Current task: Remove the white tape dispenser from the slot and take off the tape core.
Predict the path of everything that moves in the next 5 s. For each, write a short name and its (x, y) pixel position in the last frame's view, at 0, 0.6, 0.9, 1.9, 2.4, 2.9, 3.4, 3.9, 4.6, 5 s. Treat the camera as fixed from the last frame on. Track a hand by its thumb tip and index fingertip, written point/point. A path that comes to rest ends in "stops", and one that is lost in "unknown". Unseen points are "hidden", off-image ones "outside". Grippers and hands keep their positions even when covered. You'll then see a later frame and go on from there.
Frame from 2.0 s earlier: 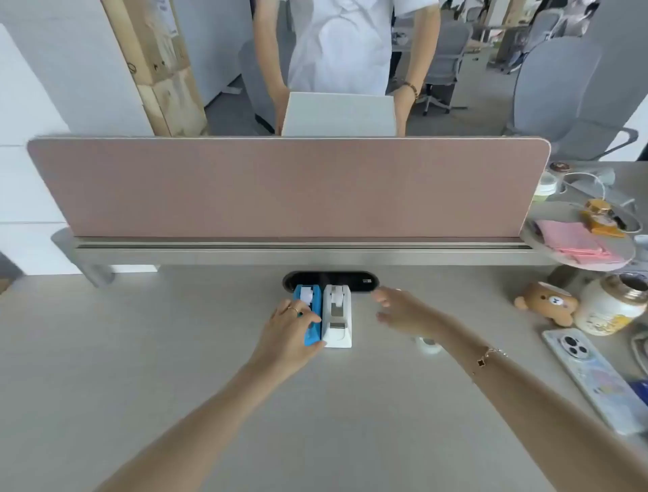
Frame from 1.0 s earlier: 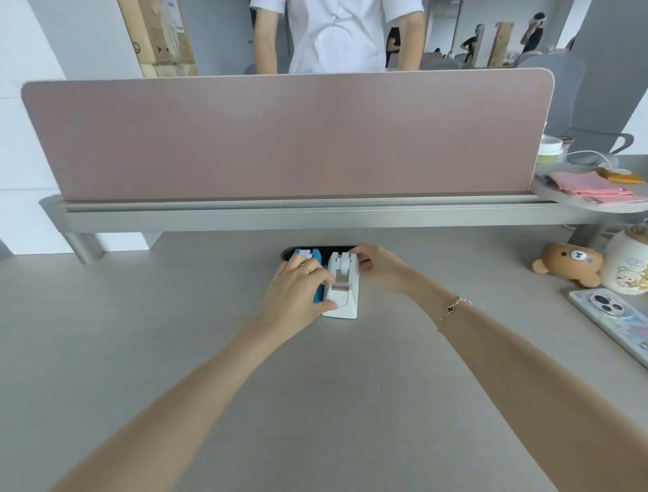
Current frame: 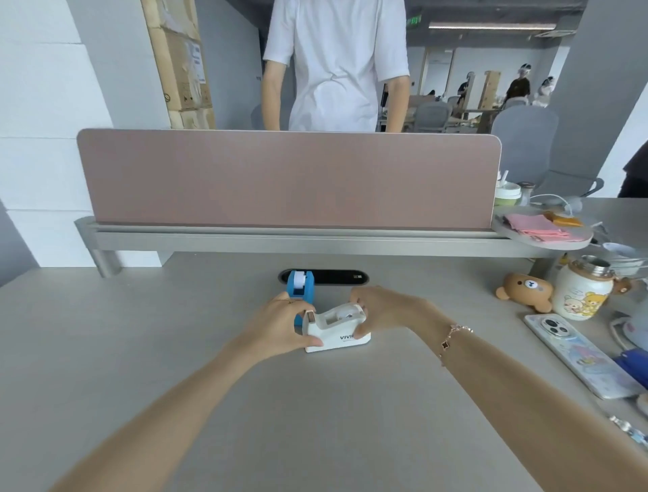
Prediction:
white tape dispenser: (336, 330) (329, 373) (328, 402) (326, 419) (326, 422) (334, 436) stops
thin white tape core ring: (346, 313) (344, 355) (344, 385) (339, 407) (343, 399) (352, 396) (357, 397) (357, 404) (372, 380) (454, 343)
small white plastic spindle: (346, 315) (345, 355) (346, 380) (343, 394) (346, 385) (349, 383) (353, 385) (352, 389) (343, 373) (332, 364)
left hand: (325, 341)/(317, 313) (308, 385)/(309, 358) (304, 411)/(308, 374) (302, 419)/(304, 379) (300, 414)/(301, 373) (354, 391)/(349, 363) (346, 390)/(349, 369) (344, 382)/(351, 376) (340, 371)/(345, 364) (325, 361)/(336, 362)
right hand: (354, 337)/(355, 311) (347, 387)/(352, 353) (349, 416)/(351, 376) (347, 391)/(349, 390) (355, 374)/(356, 378) (360, 379)/(360, 381) (361, 383)/(360, 378) (359, 382)/(356, 380) (377, 361)/(371, 353) (459, 333)/(454, 335)

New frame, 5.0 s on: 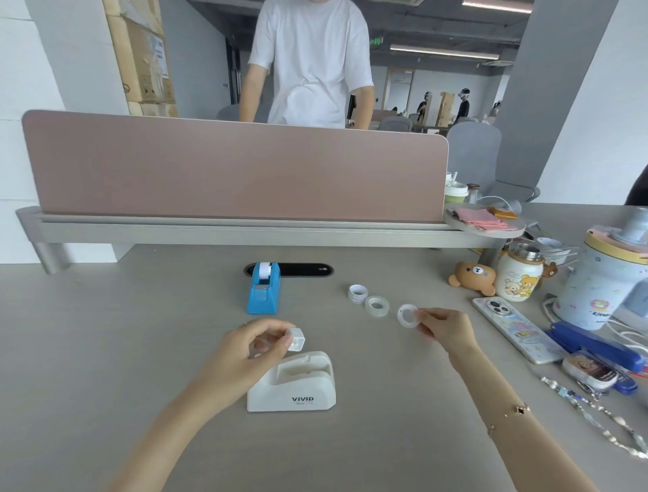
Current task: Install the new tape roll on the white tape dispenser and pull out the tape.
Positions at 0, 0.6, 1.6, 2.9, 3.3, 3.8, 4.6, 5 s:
small white plastic spindle: (296, 339) (292, 332) (304, 331) (325, 347) (322, 350) (316, 357) (318, 359) (318, 364)
clear tape roll: (378, 305) (378, 305) (345, 316) (325, 345) (322, 348) (316, 356) (318, 358) (319, 362)
left hand: (289, 337)/(299, 337) (286, 322)/(298, 325) (298, 325)/(306, 323) (331, 351)/(336, 343) (328, 353)/(327, 347) (326, 361)/(322, 348) (325, 368)/(323, 354) (323, 368)/(327, 353)
right hand: (415, 314)/(411, 316) (428, 305)/(426, 300) (330, 338)/(343, 301) (312, 372)/(327, 324) (311, 371)/(321, 325) (310, 377)/(316, 333) (313, 382)/(319, 338) (315, 380)/(319, 338)

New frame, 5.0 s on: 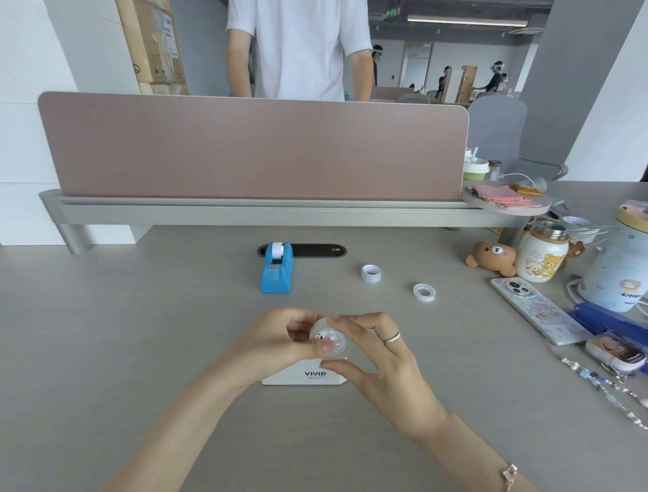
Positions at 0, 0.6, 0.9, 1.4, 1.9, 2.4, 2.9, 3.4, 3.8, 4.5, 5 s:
small white plastic spindle: (329, 340) (330, 339) (331, 339) (325, 327) (332, 329) (333, 326) (334, 337) (335, 339) (348, 317) (336, 313) (342, 322)
clear tape roll: (330, 338) (331, 337) (332, 337) (326, 325) (332, 326) (333, 324) (333, 333) (335, 335) (348, 314) (336, 309) (342, 318)
left hand: (335, 344)/(339, 330) (334, 340)/(332, 326) (336, 337)/(334, 327) (328, 324)/(326, 316) (328, 321)/(335, 314) (332, 322)/(338, 316) (341, 339)/(340, 323) (345, 341)/(343, 326) (321, 314)/(323, 311) (336, 303)/(337, 298) (337, 319)/(344, 304)
right hand: (326, 355)/(330, 315) (327, 358)/(332, 315) (328, 356)/(333, 315) (340, 333)/(342, 318) (346, 331)/(338, 327) (346, 326)/(340, 322) (346, 340)/(337, 333) (346, 344)/(340, 338) (358, 318)/(353, 315) (344, 341)/(340, 313) (342, 326)/(344, 316)

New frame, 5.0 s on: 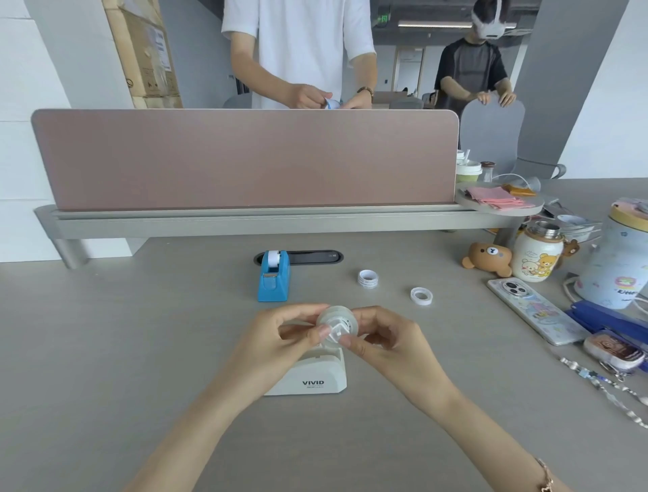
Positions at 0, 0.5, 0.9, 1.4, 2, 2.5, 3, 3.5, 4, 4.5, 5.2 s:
small white plastic spindle: (337, 330) (338, 331) (345, 322) (346, 328) (346, 329) (346, 329) (345, 337) (345, 337) (322, 339) (317, 351) (314, 353)
clear tape roll: (337, 326) (338, 328) (344, 319) (345, 324) (346, 325) (346, 325) (345, 332) (345, 332) (323, 334) (316, 346) (314, 348)
left hand: (332, 327)/(339, 312) (328, 324)/(332, 311) (336, 335)/(323, 319) (314, 336)/(315, 329) (317, 341)/(321, 333) (315, 333)/(316, 319) (298, 326)/(307, 324) (274, 318)/(281, 331) (247, 321)/(250, 328) (245, 336)/(246, 343) (242, 333)/(244, 342)
right hand: (337, 334)/(340, 323) (340, 336)/(340, 329) (346, 326)/(343, 321) (346, 329)/(346, 320) (349, 333)/(348, 319) (348, 334)/(349, 320) (345, 339)/(346, 329) (345, 338)/(339, 321) (327, 338)/(322, 326) (327, 344)/(321, 340) (329, 346)/(322, 344)

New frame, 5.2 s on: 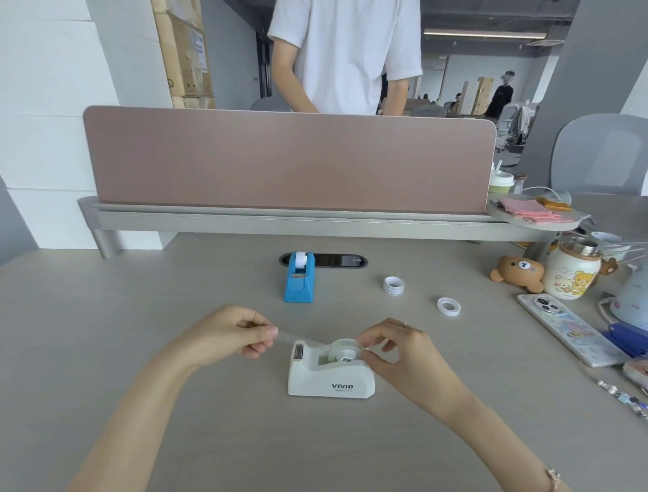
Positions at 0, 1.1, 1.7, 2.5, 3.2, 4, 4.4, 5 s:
white tape dispenser: (331, 374) (331, 374) (331, 374) (331, 374) (331, 374) (336, 371) (342, 365) (342, 364)
small white plastic spindle: (345, 356) (346, 355) (346, 355) (346, 355) (346, 355) (348, 345) (343, 336) (343, 335)
clear tape roll: (345, 351) (348, 350) (345, 350) (345, 349) (345, 349) (347, 342) (341, 335) (340, 334)
left hand: (274, 332)/(275, 340) (286, 355)/(282, 368) (267, 327)/(271, 345) (283, 346)/(279, 365) (262, 347)/(281, 357) (304, 396)/(313, 371) (347, 395)/(346, 324) (342, 404)/(344, 329)
right hand: (360, 351)/(354, 348) (364, 353)/(363, 348) (361, 350)/(359, 345) (364, 349)/(360, 345) (363, 348)/(359, 342) (373, 352)/(384, 348) (362, 394)/(346, 346) (348, 395)/(343, 347)

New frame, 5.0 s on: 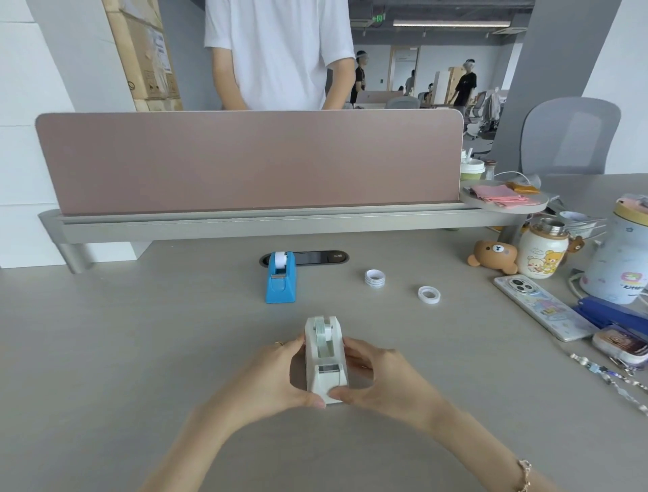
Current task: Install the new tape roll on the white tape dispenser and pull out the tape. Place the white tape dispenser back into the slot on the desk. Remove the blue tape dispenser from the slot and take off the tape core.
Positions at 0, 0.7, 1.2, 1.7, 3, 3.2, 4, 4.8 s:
white tape dispenser: (326, 361) (327, 277) stops
blue tape dispenser: (280, 279) (280, 279) (280, 279) (281, 274) (298, 333) (309, 340) (341, 372) (342, 376)
small white plastic spindle: (324, 333) (326, 260) stops
clear tape roll: (322, 332) (325, 260) stops
wide white tape core: (280, 260) (280, 260) (280, 260) (280, 259) (308, 307) (320, 315) (356, 348) (354, 350)
left hand: (328, 402)/(325, 327) (329, 301)/(328, 278) (322, 295)/(329, 278) (298, 285)/(273, 282) (284, 358)/(278, 328) (290, 365)/(290, 333) (322, 391)/(325, 356) (341, 367)/(340, 345)
right hand: (332, 392)/(326, 345) (334, 292)/(331, 283) (333, 289)/(331, 279) (352, 304)/(346, 288) (312, 335)/(317, 298) (321, 347)/(322, 310) (354, 390)/(371, 357) (353, 349)/(353, 344)

